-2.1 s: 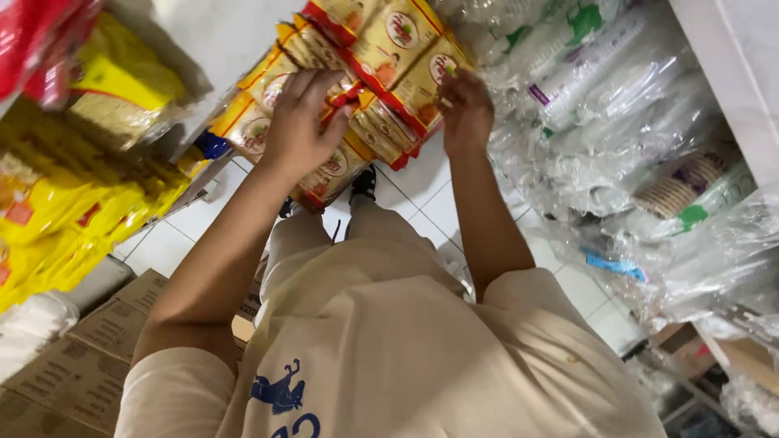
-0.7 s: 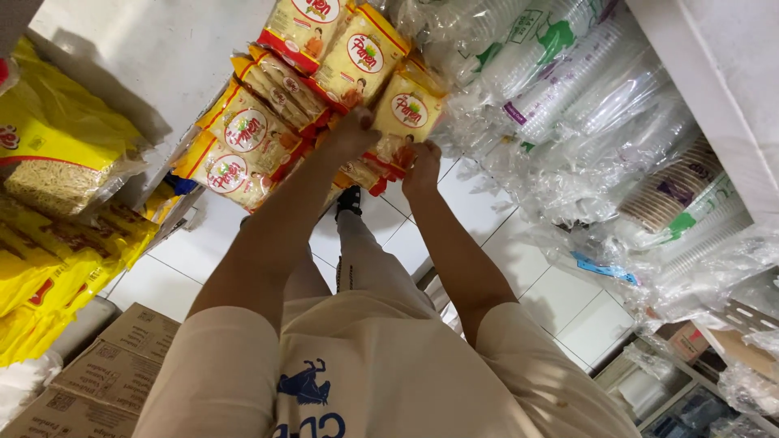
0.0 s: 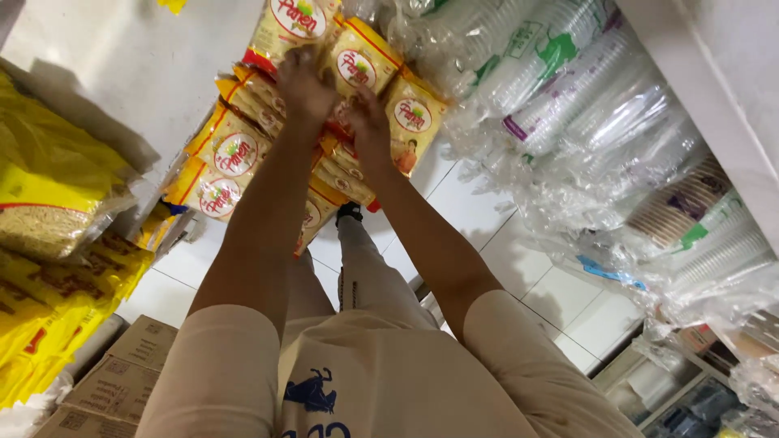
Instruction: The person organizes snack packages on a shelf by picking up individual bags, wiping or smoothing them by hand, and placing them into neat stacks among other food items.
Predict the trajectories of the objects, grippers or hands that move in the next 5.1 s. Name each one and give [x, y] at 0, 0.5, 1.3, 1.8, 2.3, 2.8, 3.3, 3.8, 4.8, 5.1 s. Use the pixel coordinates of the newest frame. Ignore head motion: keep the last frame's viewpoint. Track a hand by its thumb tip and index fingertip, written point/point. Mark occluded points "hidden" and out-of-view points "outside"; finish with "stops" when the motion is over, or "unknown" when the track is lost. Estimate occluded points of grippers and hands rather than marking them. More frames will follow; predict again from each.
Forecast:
yellow and red Panen noodle packet: [292, 27] [303, 42] [309, 195] [290, 282] [243, 350] [233, 396] outside outside outside outside
left hand: [327, 72]/[310, 46] [299, 61]/[275, 47] [248, 247]/[223, 222] outside outside outside outside outside outside outside
right hand: [349, 113]/[354, 87] [311, 57]/[313, 34] [292, 234]/[269, 194] outside outside outside outside outside outside outside

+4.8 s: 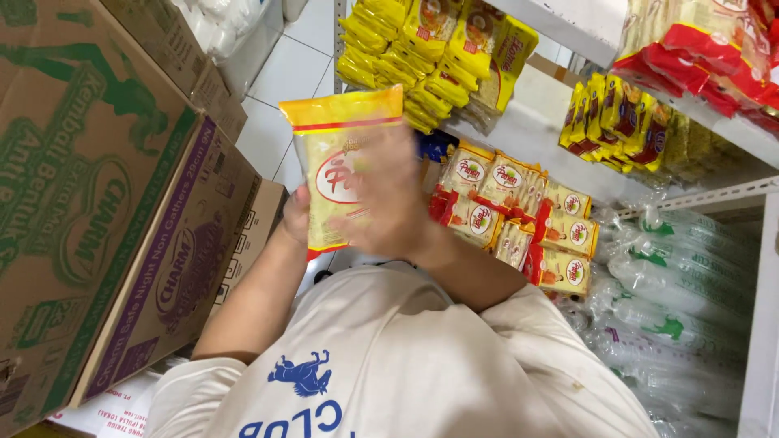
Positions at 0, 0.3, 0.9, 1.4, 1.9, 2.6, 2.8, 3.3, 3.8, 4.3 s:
yellow and red Panen noodle packet: [344, 168] [348, 163] [323, 133] [379, 119] [446, 139] [564, 114] [599, 131] outside outside [763, 88]
left hand: [296, 185]/[354, 146] [293, 174]/[345, 140] [312, 145]/[329, 100] [471, 209]/[473, 124] [441, 140]/[419, 72] [569, 128]/[569, 90] [621, 77]/[619, 65] outside [770, 107]/outside [733, 111]/outside
right hand: [322, 219]/[325, 164] [294, 241]/[277, 183] [344, 194]/[359, 104] [426, 138]/[375, 83] [477, 176]/[442, 124] [585, 187]/[593, 147] [617, 199]/[631, 161] outside outside outside

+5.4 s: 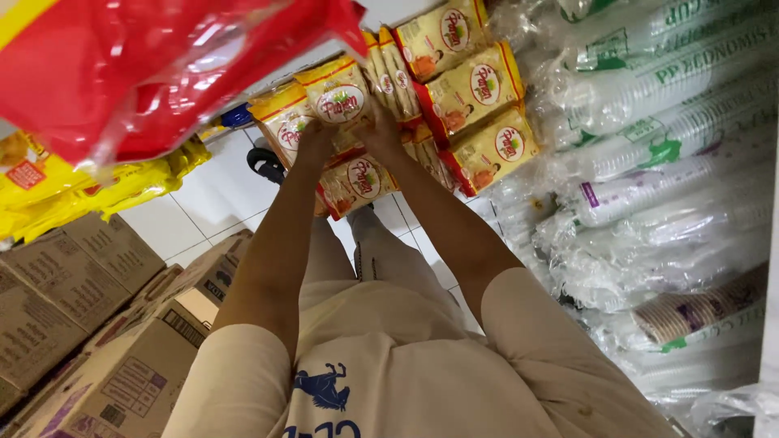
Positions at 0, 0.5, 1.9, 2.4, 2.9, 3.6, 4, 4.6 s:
yellow and red Panen noodle packet: [340, 106] [353, 149] outside outside outside outside outside [13, 411]
left hand: [337, 119]/[334, 113] [340, 176]/[324, 144] outside outside outside outside outside outside
right hand: [354, 124]/[372, 92] [382, 150]/[377, 126] outside outside outside/[23, 396] outside outside [1, 395]/outside

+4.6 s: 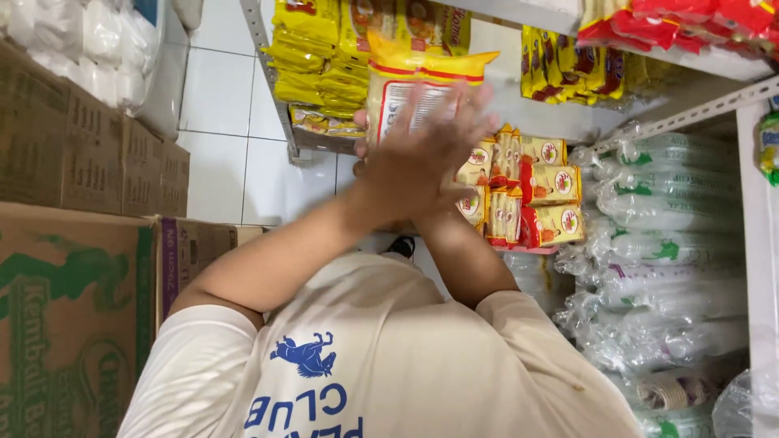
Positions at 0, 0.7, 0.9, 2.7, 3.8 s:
yellow and red Panen noodle packet: [420, 109] [437, 115] [465, 103] outside outside
yellow and red Panen noodle packet: [469, 207] [469, 207] [469, 207] [469, 207] [420, 196]
left hand: [470, 195]/[501, 115] [464, 116]/[454, 67] [484, 98]/[487, 60] [583, 34]/outside [435, 190]/[426, 173]
right hand: [432, 96]/[365, 97] [431, 163]/[492, 91] [445, 170]/[529, 90] [736, 55]/[757, 39] [428, 205]/[416, 206]

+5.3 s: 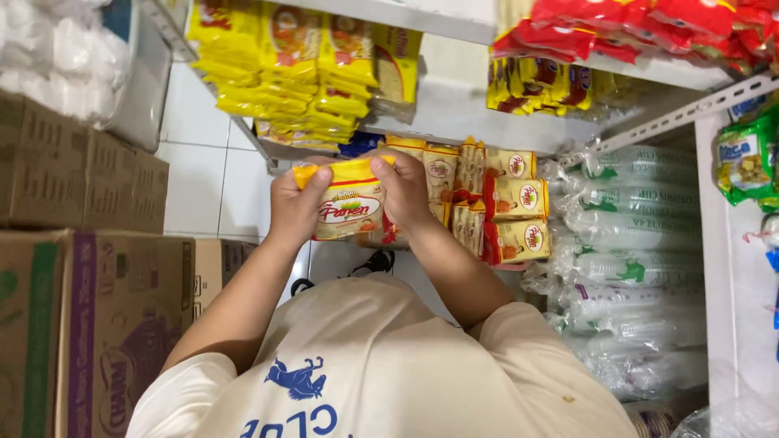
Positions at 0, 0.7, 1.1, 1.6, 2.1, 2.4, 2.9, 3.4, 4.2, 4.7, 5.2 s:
yellow and red Panen noodle packet: [348, 203] [305, 210] [274, 188] [284, 180] [290, 169] [317, 191] [287, 166] [274, 184] [278, 173] [290, 154] [438, 91]
left hand: [325, 169]/[335, 169] [280, 217]/[284, 185] [229, 195]/[248, 171] [253, 186]/[282, 154] [369, 253]/[351, 174] [303, 183]/[255, 111] [273, 187]/[274, 142] [251, 211]/[260, 170] [203, 183]/[232, 144] [249, 134]/[295, 99] [437, 111]/[429, 52]
right hand: [376, 164]/[365, 165] [356, 149]/[333, 151] [290, 213]/[289, 173] [273, 219]/[296, 142] [322, 203]/[275, 152] [350, 203]/[286, 149] [275, 208]/[286, 134] [217, 256]/[194, 188] [300, 223]/[298, 181] [329, 235]/[327, 208] [504, 190]/[541, 147]

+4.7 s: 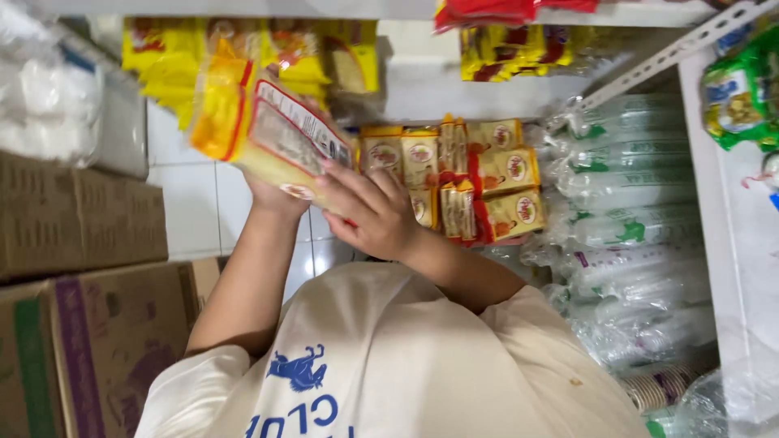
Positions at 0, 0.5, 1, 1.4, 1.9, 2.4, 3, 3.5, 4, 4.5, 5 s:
yellow and red Panen noodle packet: [282, 136] [461, 32] outside outside hidden hidden hidden hidden hidden outside outside
yellow and red Panen noodle packet: [415, 196] [415, 196] [415, 196] [415, 196] [415, 196] [415, 196] [382, 206] [380, 213] [380, 221] [387, 184] [382, 121]
left hand: [237, 116]/[278, 75] [421, 62]/[404, 3] outside outside unknown
right hand: [332, 207]/[325, 176] [500, 132]/[532, 80] outside outside [559, 47]/[588, 2] [507, 150]/[510, 142] [389, 225]/[381, 228] [392, 222]/[381, 223] [388, 233]/[382, 235] [413, 188]/[417, 176] [391, 157]/[407, 103]

